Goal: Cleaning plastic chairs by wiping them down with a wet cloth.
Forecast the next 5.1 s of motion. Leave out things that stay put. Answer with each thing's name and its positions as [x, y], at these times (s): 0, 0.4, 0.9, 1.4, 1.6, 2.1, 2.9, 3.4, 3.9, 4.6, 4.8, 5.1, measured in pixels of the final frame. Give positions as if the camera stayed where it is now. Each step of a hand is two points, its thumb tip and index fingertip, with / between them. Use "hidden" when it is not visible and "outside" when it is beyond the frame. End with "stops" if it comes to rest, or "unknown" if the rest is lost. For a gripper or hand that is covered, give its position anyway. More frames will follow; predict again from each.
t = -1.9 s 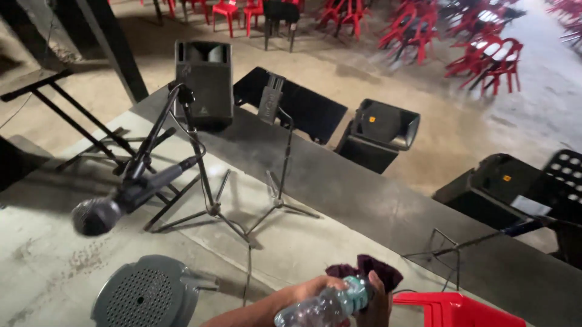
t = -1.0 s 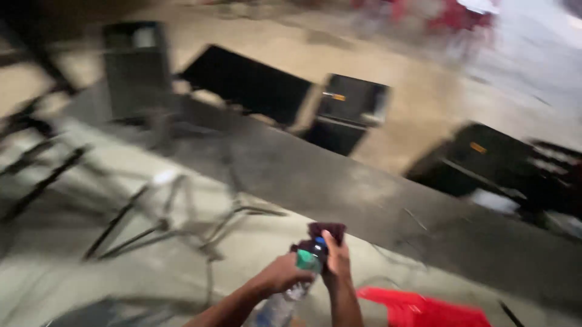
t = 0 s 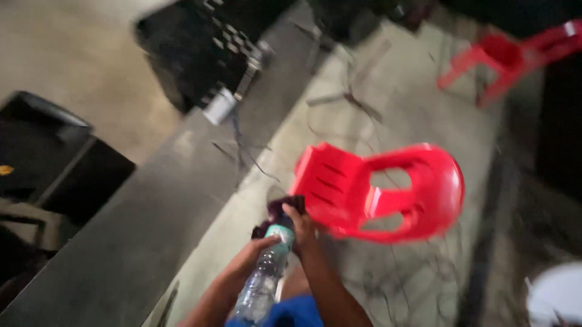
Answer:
clear plastic water bottle with blue cap: [266, 271] [309, 236] [341, 193] [349, 185] [344, 183] [326, 178] [291, 190] [260, 215] outside outside outside outside
dark purple cloth: [284, 209] [337, 208] [391, 222] [426, 246] [438, 251] [431, 224] [431, 202] [281, 203] outside outside outside outside
left hand: [276, 238]/[286, 251] [317, 242]/[304, 211] [346, 206]/[341, 180] [349, 197]/[348, 172] [348, 195]/[346, 170] [335, 188]/[328, 165] [303, 196]/[284, 177] [269, 223]/[246, 205] outside outside outside outside
right hand: [288, 209]/[279, 211] [336, 202]/[337, 199] [390, 224]/[393, 213] [415, 234]/[439, 246] [424, 241]/[449, 253] [419, 220]/[433, 220] [418, 204]/[426, 202] [279, 216]/[265, 189] outside outside outside outside

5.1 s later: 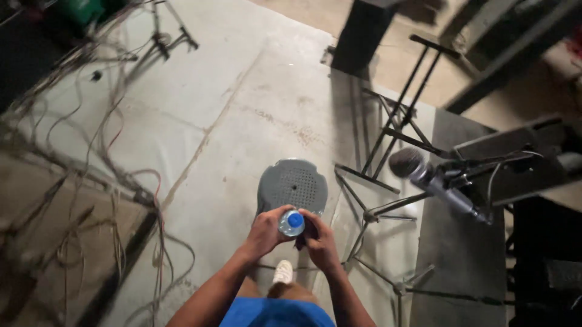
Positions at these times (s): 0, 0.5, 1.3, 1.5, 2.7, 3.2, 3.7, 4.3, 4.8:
clear plastic water bottle with blue cap: [291, 224] [284, 197] [285, 176] [292, 174] hidden hidden hidden hidden hidden
dark purple cloth: [306, 234] [286, 211] [277, 188] [293, 202] outside outside outside outside outside
left hand: [296, 236]/[292, 209] [287, 188]/[291, 185] [283, 171]/[292, 167] [285, 182]/[306, 163] outside outside outside outside outside
right hand: [305, 233]/[300, 213] [291, 200]/[294, 188] [287, 188]/[296, 177] [303, 200]/[314, 196] outside outside outside outside outside

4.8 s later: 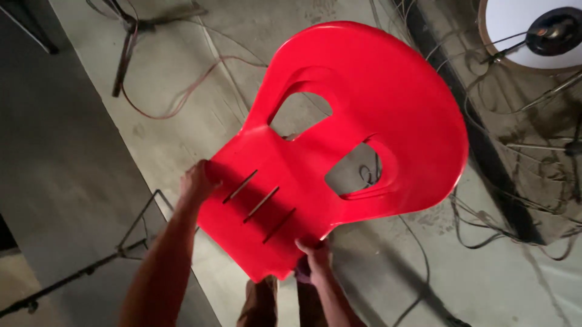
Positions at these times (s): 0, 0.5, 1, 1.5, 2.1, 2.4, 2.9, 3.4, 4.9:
dark purple cloth: [306, 267] [386, 241] [379, 191] [347, 221] [350, 219] [326, 235] [322, 193] [343, 263] [299, 246]
red plastic chair: [296, 168] [323, 169] [313, 166] [324, 190] stops
red plastic chair: [291, 137] [292, 146] [278, 161] hidden hidden hidden hidden hidden hidden
left hand: [222, 183]/[210, 167] [270, 226]/[254, 220] [289, 246]/[267, 244] [341, 235]/[335, 212] [336, 254]/[336, 245] [314, 255]/[304, 242] [316, 229]/[313, 205] [336, 293]/[331, 268] [303, 278]/[293, 253]
right hand: [298, 239]/[310, 229] [368, 222]/[372, 209] [374, 181]/[384, 167] [372, 226]/[364, 216] [393, 245]/[379, 230] [347, 250]/[342, 239] [327, 225]/[320, 198] [344, 291]/[338, 264] [308, 284]/[299, 250]

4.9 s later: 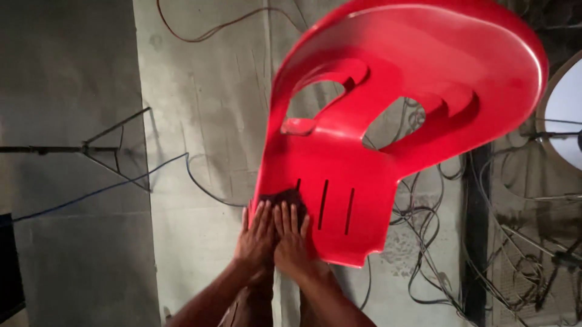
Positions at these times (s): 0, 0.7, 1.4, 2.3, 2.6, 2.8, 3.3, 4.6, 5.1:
dark purple cloth: [282, 205] [337, 156] [332, 234] [288, 146] [325, 155] [318, 150] [338, 93] [320, 167] [444, 143]
left hand: [273, 237]/[274, 210] [322, 181]/[331, 156] [318, 257]/[325, 234] [281, 180]/[283, 152] [314, 173]/[320, 157] [302, 157]/[306, 151] [316, 93]/[320, 72] [314, 170]/[317, 160] [437, 136]/[456, 113]
right hand: [276, 244]/[281, 207] [325, 184]/[337, 158] [319, 255]/[334, 237] [290, 174]/[291, 150] [325, 184]/[329, 159] [314, 168]/[321, 151] [377, 81]/[380, 90] [332, 182]/[332, 163] [420, 155]/[433, 150]

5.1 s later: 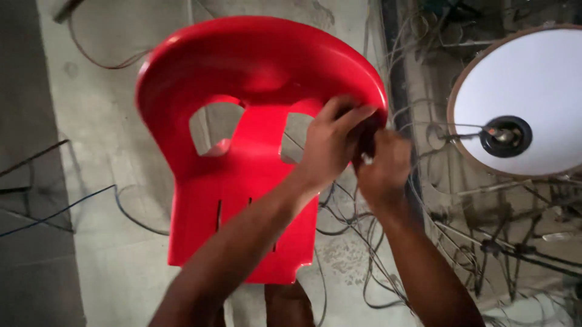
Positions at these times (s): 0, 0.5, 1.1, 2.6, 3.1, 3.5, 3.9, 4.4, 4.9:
dark purple cloth: [366, 136] [199, 133] [249, 232] [288, 251] [253, 230] [252, 169] [310, 240] [269, 175] [261, 254]
left hand: [358, 130]/[367, 110] [192, 144]/[195, 126] [237, 239]/[238, 226] [282, 271]/[286, 264] [238, 257]/[240, 243] [252, 196]/[253, 188] [301, 268]/[304, 259] [267, 199]/[268, 189] [256, 283]/[255, 264]
right hand: [353, 150]/[362, 144] [203, 148]/[206, 132] [264, 239]/[255, 227] [293, 267]/[296, 255] [243, 259]/[244, 234] [263, 194]/[258, 171] [300, 263]/[313, 242] [273, 201]/[272, 176] [268, 279]/[264, 254]

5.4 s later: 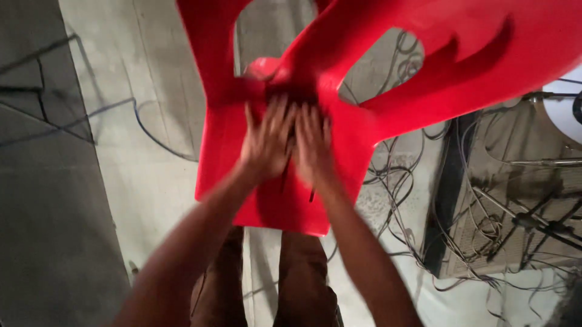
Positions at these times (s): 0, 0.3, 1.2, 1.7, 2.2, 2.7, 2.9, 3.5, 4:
dark purple cloth: [292, 98] [294, 214] [262, 146] [306, 221] [352, 197] [375, 205] [384, 203] [369, 220] [177, 235]
red plastic chair: [305, 86] [305, 86] [305, 86] [305, 86] [321, 168] [330, 170] [337, 180] hidden hidden
left hand: [293, 141]/[293, 107] [291, 241]/[291, 211] [260, 181]/[259, 150] [299, 246]/[302, 217] [221, 199]/[201, 176] [211, 191]/[205, 179] [210, 189]/[201, 178] outside outside
right hand: [297, 145]/[301, 114] [289, 243]/[296, 218] [263, 179]/[266, 154] [308, 243]/[307, 227] [343, 213]/[347, 195] [348, 212]/[358, 196] [355, 209]/[365, 194] [322, 243]/[340, 202] [148, 279]/[154, 233]

